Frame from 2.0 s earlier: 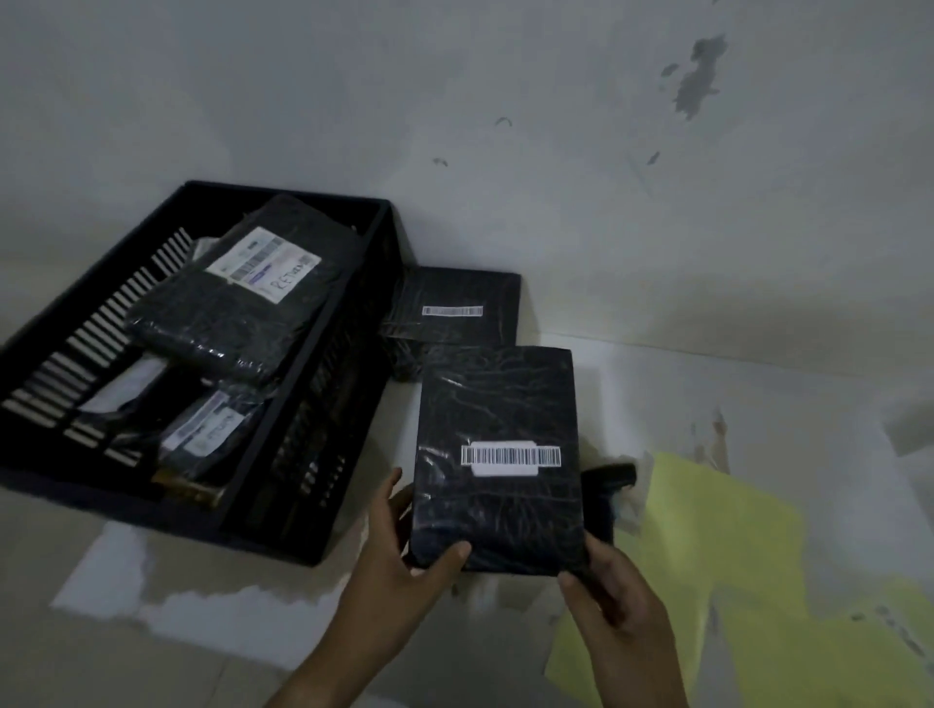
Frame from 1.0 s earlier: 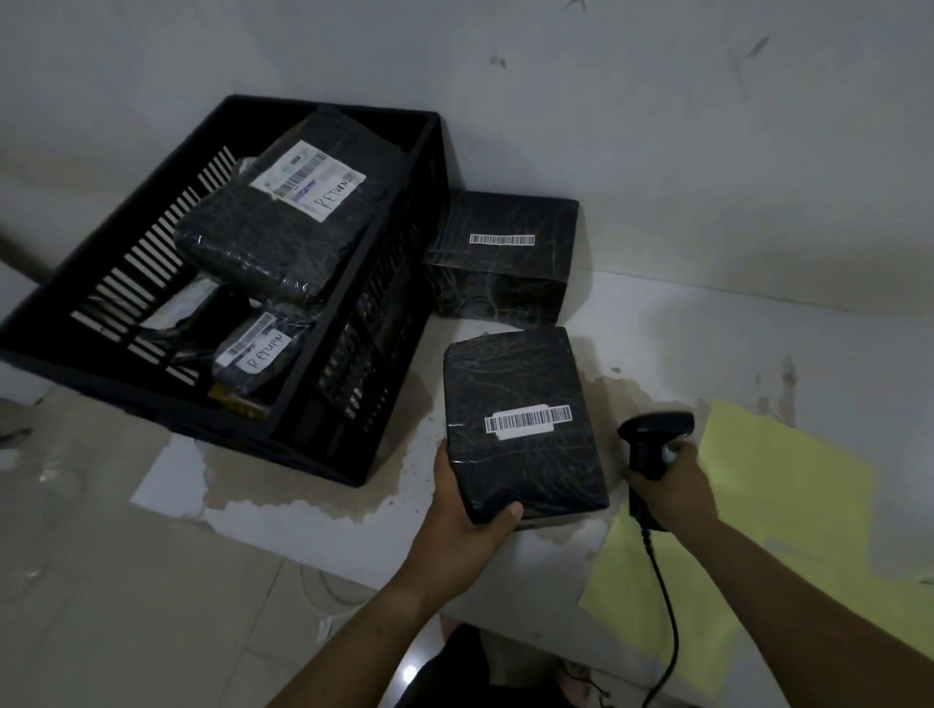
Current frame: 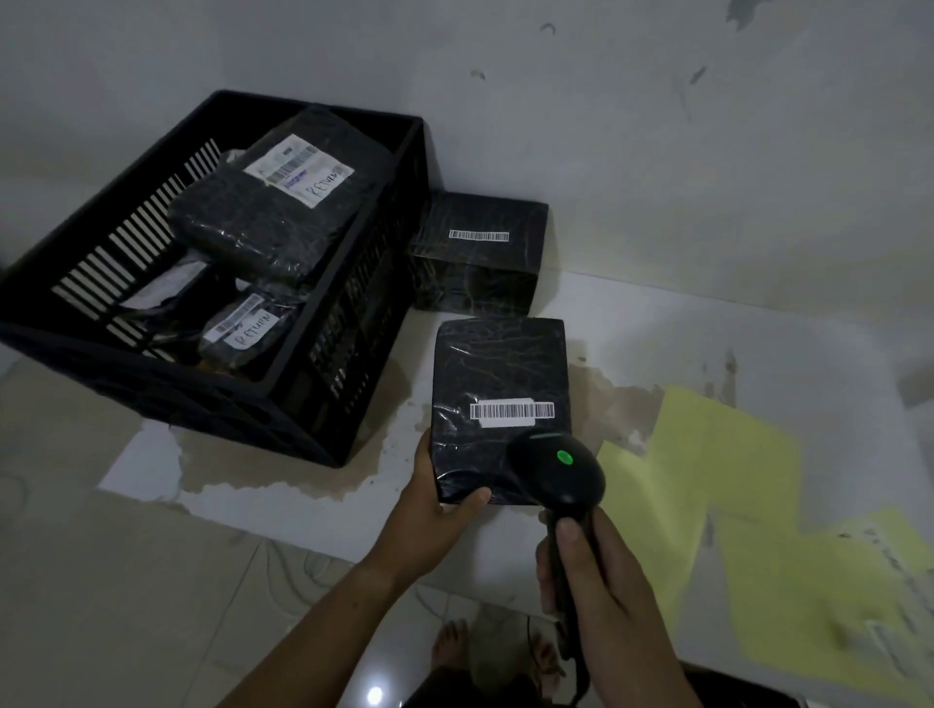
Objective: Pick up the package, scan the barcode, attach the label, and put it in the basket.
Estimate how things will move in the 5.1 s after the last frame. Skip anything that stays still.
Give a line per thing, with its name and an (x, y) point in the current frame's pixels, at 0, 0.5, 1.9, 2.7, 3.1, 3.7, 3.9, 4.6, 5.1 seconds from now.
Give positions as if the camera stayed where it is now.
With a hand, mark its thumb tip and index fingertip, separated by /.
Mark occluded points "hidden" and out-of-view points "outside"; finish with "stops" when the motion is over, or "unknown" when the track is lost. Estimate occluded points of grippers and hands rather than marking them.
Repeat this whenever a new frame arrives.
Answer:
tall black wrapped box: (499, 406) (500, 397) (502, 385) stops
black barcode scanner: (562, 508) (541, 514) (580, 406) stops
white RETURN label: hidden hidden hidden (857, 644) (857, 644) (834, 641) (812, 635) (808, 602) (643, 440)
left hand: (485, 492)/(446, 421) (483, 487)/(447, 420) (481, 441)/(452, 389) (638, 545)/(665, 501) (681, 606)/(718, 565) (678, 598)/(736, 566) (677, 606)/(730, 578) (768, 590)/(747, 525) (642, 455)/(608, 453)
right hand: (565, 507)/(536, 536) (545, 534)/(522, 548) (560, 449)/(588, 407) (692, 613)/(710, 563) (873, 680)/(896, 653) (838, 641)/(839, 634) (815, 635)/(812, 620) (815, 585)/(826, 601) (652, 432)/(672, 444)

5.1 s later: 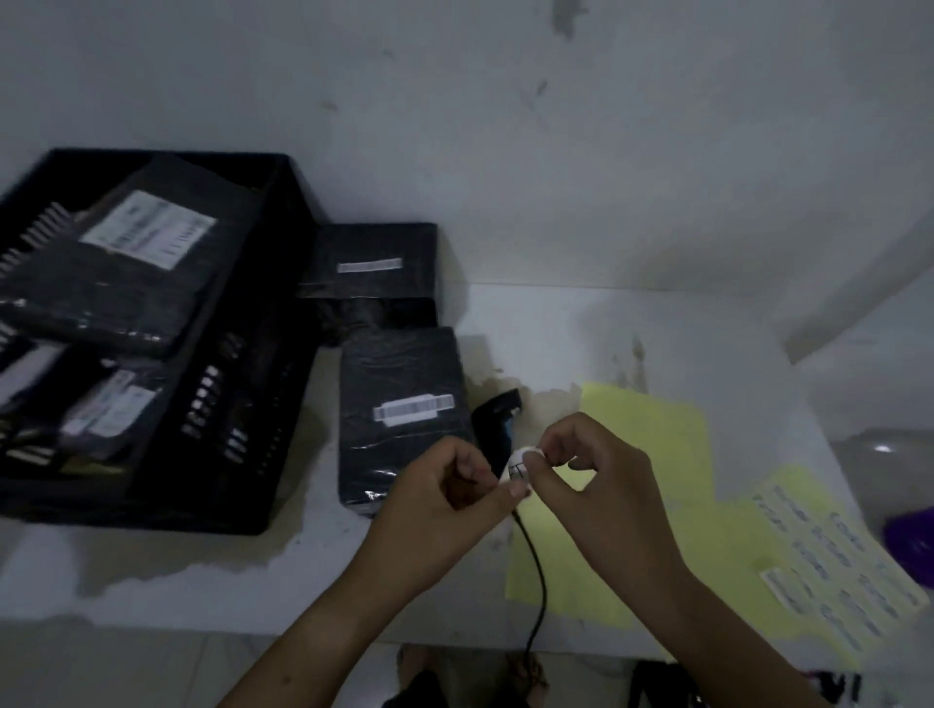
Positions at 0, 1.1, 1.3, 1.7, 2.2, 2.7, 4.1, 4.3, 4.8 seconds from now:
tall black wrapped box: (404, 413) (404, 413) (404, 413) (405, 412) (402, 413) (407, 418) outside outside outside
white RETURN label: (521, 466) (397, 453) (400, 456) (408, 454) (402, 458) (407, 460) outside outside outside
left hand: (519, 482)/(491, 484) (374, 446)/(372, 456) (378, 450)/(371, 458) (389, 441)/(343, 406) (392, 448)/(355, 405) (367, 463)/(356, 431) outside outside outside
right hand: (528, 456)/(545, 466) (418, 437)/(418, 446) (418, 447)/(422, 450) (414, 432)/(448, 384) (410, 443)/(438, 387) (439, 451)/(450, 422) outside outside (13, 227)/outside

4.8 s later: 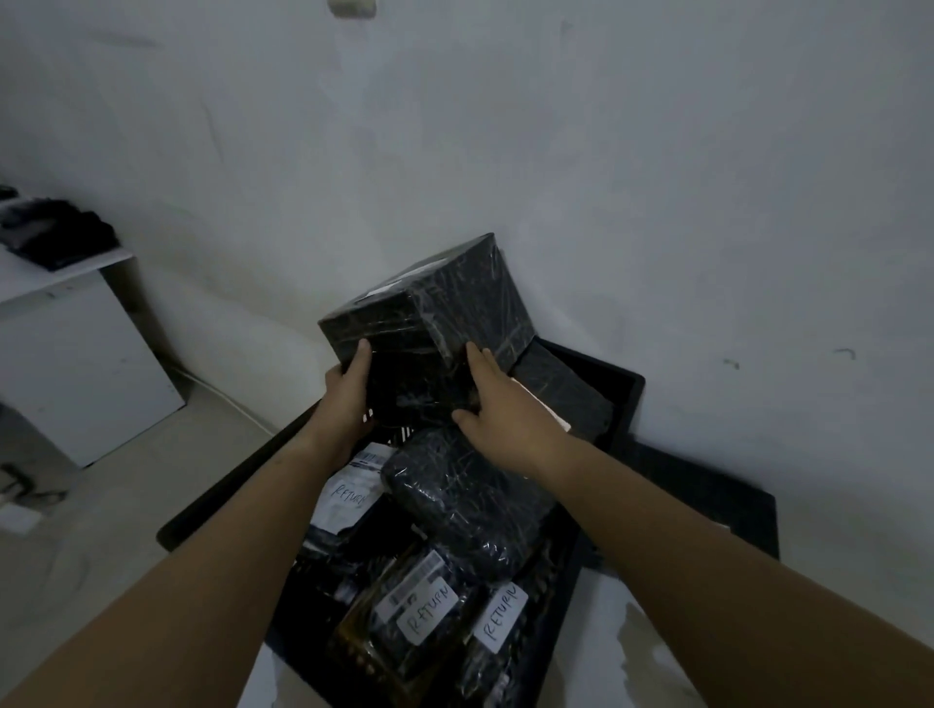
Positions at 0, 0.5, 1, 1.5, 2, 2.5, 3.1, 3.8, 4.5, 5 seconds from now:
wide black wrapped box: (708, 504) (708, 504) (708, 504) (697, 533) (718, 610) outside outside outside outside outside
left hand: (367, 328)/(366, 355) (499, 380)/(442, 323) (701, 497)/(677, 450) (674, 523)/(635, 481) (686, 617)/(659, 566) outside outside/(603, 706) outside/(620, 669) outside outside
right hand: (453, 407)/(469, 336) (573, 464)/(593, 381) (788, 578)/(819, 530) (754, 577)/(761, 553) (817, 684)/(800, 640) outside outside outside outside unknown

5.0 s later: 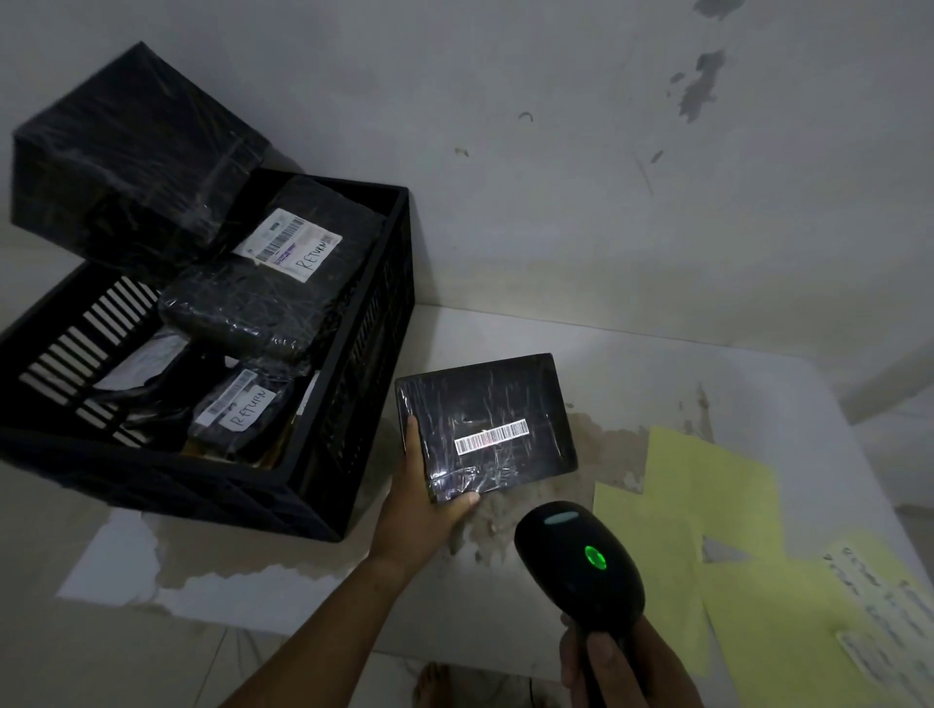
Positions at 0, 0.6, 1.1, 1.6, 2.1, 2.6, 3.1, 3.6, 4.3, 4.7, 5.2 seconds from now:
wide black wrapped box: (487, 428) (487, 423) (477, 411) stops
black barcode scanner: (579, 574) (590, 577) (607, 468) (573, 468) (582, 475) stops
white RETURN label: (868, 657) (868, 657) (868, 657) (868, 657) (868, 657) (868, 657) (868, 657) (868, 653) (752, 569) (570, 463) (481, 437)
left hand: (476, 496)/(412, 413) (475, 492)/(412, 408) (463, 463)/(397, 389) (459, 463)/(401, 392) (463, 463)/(417, 391) (683, 625)/(697, 582) (709, 646)/(748, 609) (722, 661)/(759, 632) (680, 565)/(679, 565) (481, 479)/(489, 484) (438, 430)/(423, 398)

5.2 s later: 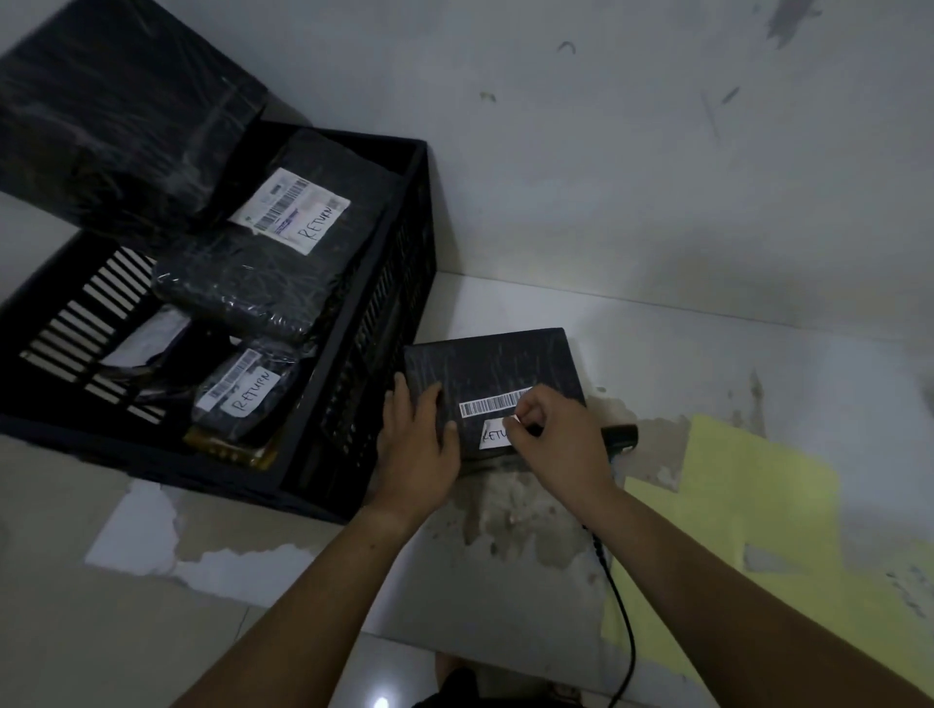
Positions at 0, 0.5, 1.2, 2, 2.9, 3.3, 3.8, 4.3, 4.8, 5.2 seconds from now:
wide black wrapped box: (493, 394) (493, 394) (493, 394) (490, 395) (494, 398) (494, 399) (497, 399) (505, 389) (562, 357) (271, 266)
white RETURN label: (498, 434) (498, 431) (497, 431) (496, 430) (499, 434) (499, 434) (499, 433) (507, 425) (569, 422) (219, 336)
left hand: (451, 421)/(437, 385) (492, 415)/(447, 389) (491, 419)/(444, 387) (473, 402)/(414, 363) (470, 413)/(407, 363) (474, 424)/(411, 363) (453, 410)/(410, 365) (448, 438)/(438, 408) (472, 433)/(427, 377) outside
right hand: (507, 420)/(518, 419) (495, 420)/(508, 418) (494, 419)/(508, 422) (521, 409)/(563, 375) (526, 413)/(572, 373) (524, 414)/(572, 372) (543, 409)/(589, 371) (575, 418)/(576, 399) (679, 484)/(672, 398) (394, 488)/(451, 305)

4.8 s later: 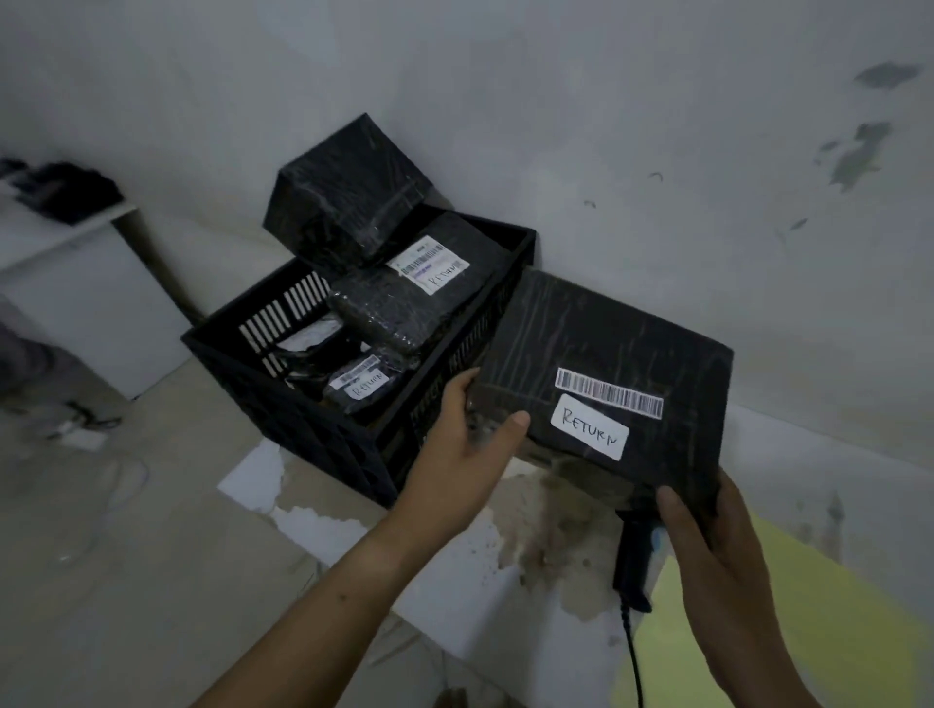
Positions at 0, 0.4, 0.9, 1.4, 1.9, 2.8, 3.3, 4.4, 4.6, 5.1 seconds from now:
wide black wrapped box: (601, 391) (411, 279) (254, 269) (232, 284) (266, 316) (248, 297) (251, 301) (287, 325) (285, 320) (271, 313)
white RETURN label: (590, 426) (387, 304) (224, 278) (186, 294) (224, 347) (211, 325) (209, 324) (242, 346) (239, 345) (209, 337)
flat black wrapped parcel with shipping label: (416, 282) (416, 282) (416, 282) (416, 282) (416, 282) (416, 282) (416, 282) (440, 272) (432, 261) (414, 261)
left hand: (517, 414)/(494, 370) (302, 282)/(303, 255) (168, 260)/(186, 253) (154, 281)/(182, 294) (207, 322)/(206, 305) (197, 307)/(183, 274) (190, 290)/(186, 297) (200, 310)/(198, 305) (196, 311)/(195, 306) (163, 303)/(175, 286)
right hand: (667, 488)/(682, 434) (460, 404)/(515, 309) (265, 359)/(334, 282) (233, 359)/(253, 274) (268, 348)/(333, 317) (261, 347)/(325, 299) (250, 334)/(290, 333) (397, 300)/(435, 330) (407, 299)/(440, 314) (413, 254)/(422, 233)

